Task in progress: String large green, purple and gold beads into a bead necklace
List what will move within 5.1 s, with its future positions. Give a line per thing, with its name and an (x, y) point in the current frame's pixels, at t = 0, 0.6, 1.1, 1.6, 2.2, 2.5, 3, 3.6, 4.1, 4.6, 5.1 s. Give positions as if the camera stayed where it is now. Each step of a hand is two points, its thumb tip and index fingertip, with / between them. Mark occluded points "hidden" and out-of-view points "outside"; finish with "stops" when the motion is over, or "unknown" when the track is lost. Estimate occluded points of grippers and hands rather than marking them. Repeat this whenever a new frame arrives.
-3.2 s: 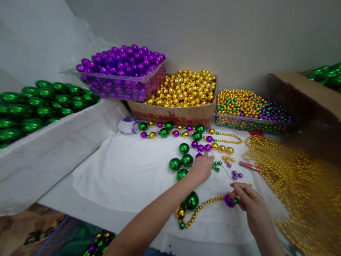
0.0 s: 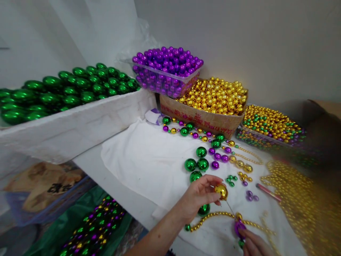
bead necklace in progress with gold strand: hidden hidden (222, 214) (239, 211) (241, 208) (268, 217) (247, 214) (231, 213) (238, 215) (231, 214) (229, 214)
long beading needle: hidden hidden (225, 190) (232, 182) (264, 192) (297, 184) (257, 206) (268, 205) (253, 203) (236, 203) (233, 206)
large gold bead: (221, 192) (219, 189) (233, 200) (244, 194) (251, 209) (281, 229) (275, 231) (257, 237) stops
small purple bead: hidden hidden hidden hidden hidden hidden (240, 183) (220, 178) (218, 179) (213, 179) (216, 183)
left hand: (222, 196)/(222, 184) (221, 190)/(221, 182) (230, 198)/(230, 193) (233, 181)/(235, 185) (248, 194)/(254, 192) (255, 201)/(263, 205) (234, 182)/(233, 182) (215, 177)/(215, 175) (214, 179)/(215, 176) (209, 178)/(211, 176) (211, 181)/(213, 179)

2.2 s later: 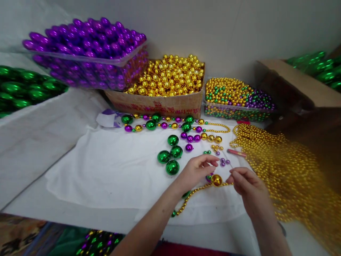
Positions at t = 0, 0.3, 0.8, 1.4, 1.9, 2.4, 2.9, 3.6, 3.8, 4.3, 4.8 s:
bead necklace in progress with gold strand: (198, 189) (219, 189) (203, 193) (193, 197) (192, 200) (191, 199) (191, 199) (183, 202) (187, 200) (188, 204) (188, 204)
long beading needle: (227, 159) (248, 144) (223, 174) (231, 169) (218, 174) (207, 179) (205, 182) (188, 175) (188, 180) (206, 170) (206, 176)
large gold bead: (216, 181) (239, 187) (235, 191) (220, 205) stops
small purple bead: hidden hidden (200, 163) (179, 166) (178, 168) (173, 170) (174, 174) (204, 203) (218, 217) stops
left hand: (215, 167)/(220, 163) (226, 168)/(233, 168) (201, 161)/(202, 162) (183, 164)/(184, 162) (182, 166)/(184, 163) (177, 167)/(181, 163) (179, 170)/(182, 166) (187, 170)/(199, 176) (191, 174)/(203, 181) (174, 169)/(171, 167) (167, 168)/(171, 161)
right hand: (232, 173)/(230, 173) (251, 176)/(249, 175) (239, 188)/(235, 185) (245, 187)/(245, 184) (239, 185)/(237, 185) (236, 199)/(231, 193) (227, 198)/(223, 195) (199, 182)/(194, 175) (206, 186)/(204, 191) (229, 181)/(228, 181) (233, 183)/(232, 186)

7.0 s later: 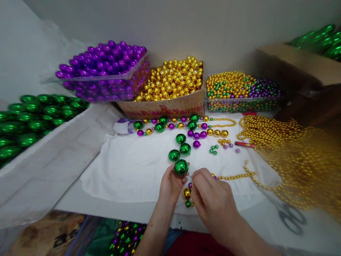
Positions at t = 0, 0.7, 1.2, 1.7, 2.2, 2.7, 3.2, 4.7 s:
bead necklace in progress with gold strand: (188, 193) (188, 193) (198, 183) (195, 179) (191, 178) (187, 179) (184, 183) (204, 199)
long beading needle: (189, 176) (189, 175) (205, 160) (173, 139) (174, 144) (151, 156) (202, 141) hidden
large green bead: (181, 168) (181, 169) (193, 157) (203, 149) (189, 162) (184, 158) (178, 173) (178, 182)
left hand: (177, 165)/(182, 163) (178, 165)/(184, 163) (182, 155)/(186, 150) (187, 143)/(192, 143) (183, 148)/(185, 149) (193, 163)/(189, 144) (185, 173)/(191, 167) (190, 185)/(182, 177)
right hand: (194, 185)/(191, 193) (195, 182)/(191, 188) (208, 163)/(208, 169) (214, 149)/(208, 136) (196, 161)/(193, 160) (188, 149)/(190, 152) (213, 139)/(215, 145) (245, 164)/(249, 159)

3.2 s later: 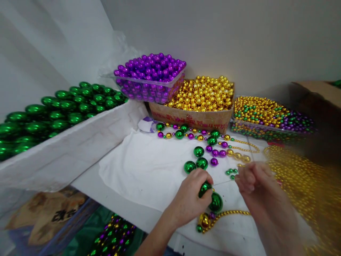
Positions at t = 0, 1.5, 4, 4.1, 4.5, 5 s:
bead necklace in progress with gold strand: (215, 204) (218, 226) (221, 234) stops
long beading needle: (240, 165) hidden hidden (254, 193) (238, 199) (237, 203)
large green bead: (205, 189) (193, 196) (198, 200) stops
small gold bead: hidden hidden hidden (218, 172) (204, 182) (205, 186)
left hand: (208, 191)/(216, 187) (203, 204)/(195, 192) (229, 168)/(229, 167) (217, 171)/(219, 168) (203, 181)/(205, 179) (204, 184)/(210, 182)
right hand: (256, 167)/(256, 173) (276, 202)/(280, 198) unknown

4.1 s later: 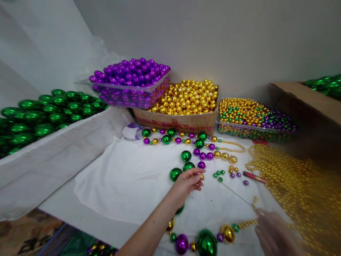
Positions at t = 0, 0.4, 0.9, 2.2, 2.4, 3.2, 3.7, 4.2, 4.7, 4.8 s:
long beading needle: (238, 196) (222, 205) (221, 209) (209, 182) (212, 178) (228, 188) (216, 208) (211, 209) (205, 210) (204, 211)
small gold bead: (202, 177) (186, 191) (187, 195) hidden hidden (195, 223) stops
large purple bead: (201, 165) (201, 165) (201, 165) (201, 165) (201, 165) (193, 168) (181, 189) (181, 190) (185, 191) (186, 191)
left hand: (202, 176)/(205, 172) (187, 189)/(189, 186) (187, 192)/(194, 189) (216, 194)/(218, 200) (220, 187)/(222, 192) (202, 170)/(201, 167) (178, 180)/(184, 183) (178, 182)/(186, 182) (182, 184)/(186, 182) (182, 184)/(186, 181)
right hand: (268, 215)/(262, 214) (260, 229)/(261, 231) (257, 229)/(260, 235) (219, 208)/(217, 204) (227, 204)/(225, 207) (258, 214)/(258, 214) (251, 223)/(258, 232) (249, 230)/(252, 236) (231, 240)/(227, 236) (230, 242)/(225, 239)

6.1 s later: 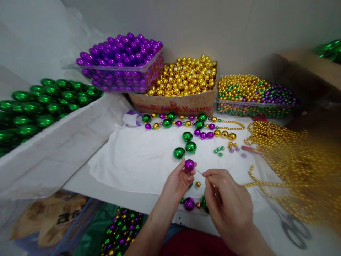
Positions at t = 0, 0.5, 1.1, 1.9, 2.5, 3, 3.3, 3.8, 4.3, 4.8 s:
long beading needle: (198, 171) (196, 172) (188, 160) (195, 164) (232, 159) (238, 163) (217, 157) (217, 167) (216, 170) (219, 172)
large purple bead: (189, 165) (189, 166) (206, 172) (208, 185) (228, 182) (209, 184) stops
small green bead: hidden hidden (210, 150) (210, 150) (204, 155) (199, 158) (196, 160) (190, 163) stops
left hand: (185, 158)/(190, 162) (185, 158)/(189, 161) (198, 163)/(206, 164) (199, 161)/(204, 165) (217, 158)/(219, 155) (208, 160)/(212, 159) (200, 164)/(200, 159) (189, 161)/(193, 161) stops
right hand: (210, 185)/(203, 186) (203, 184)/(196, 185) (214, 176)/(211, 171) (217, 175)/(215, 179) (246, 172)/(246, 170) (256, 171)/(253, 171) (248, 168)/(246, 169) (250, 176)/(254, 181) (251, 181)/(254, 182) (252, 182)/(255, 183)

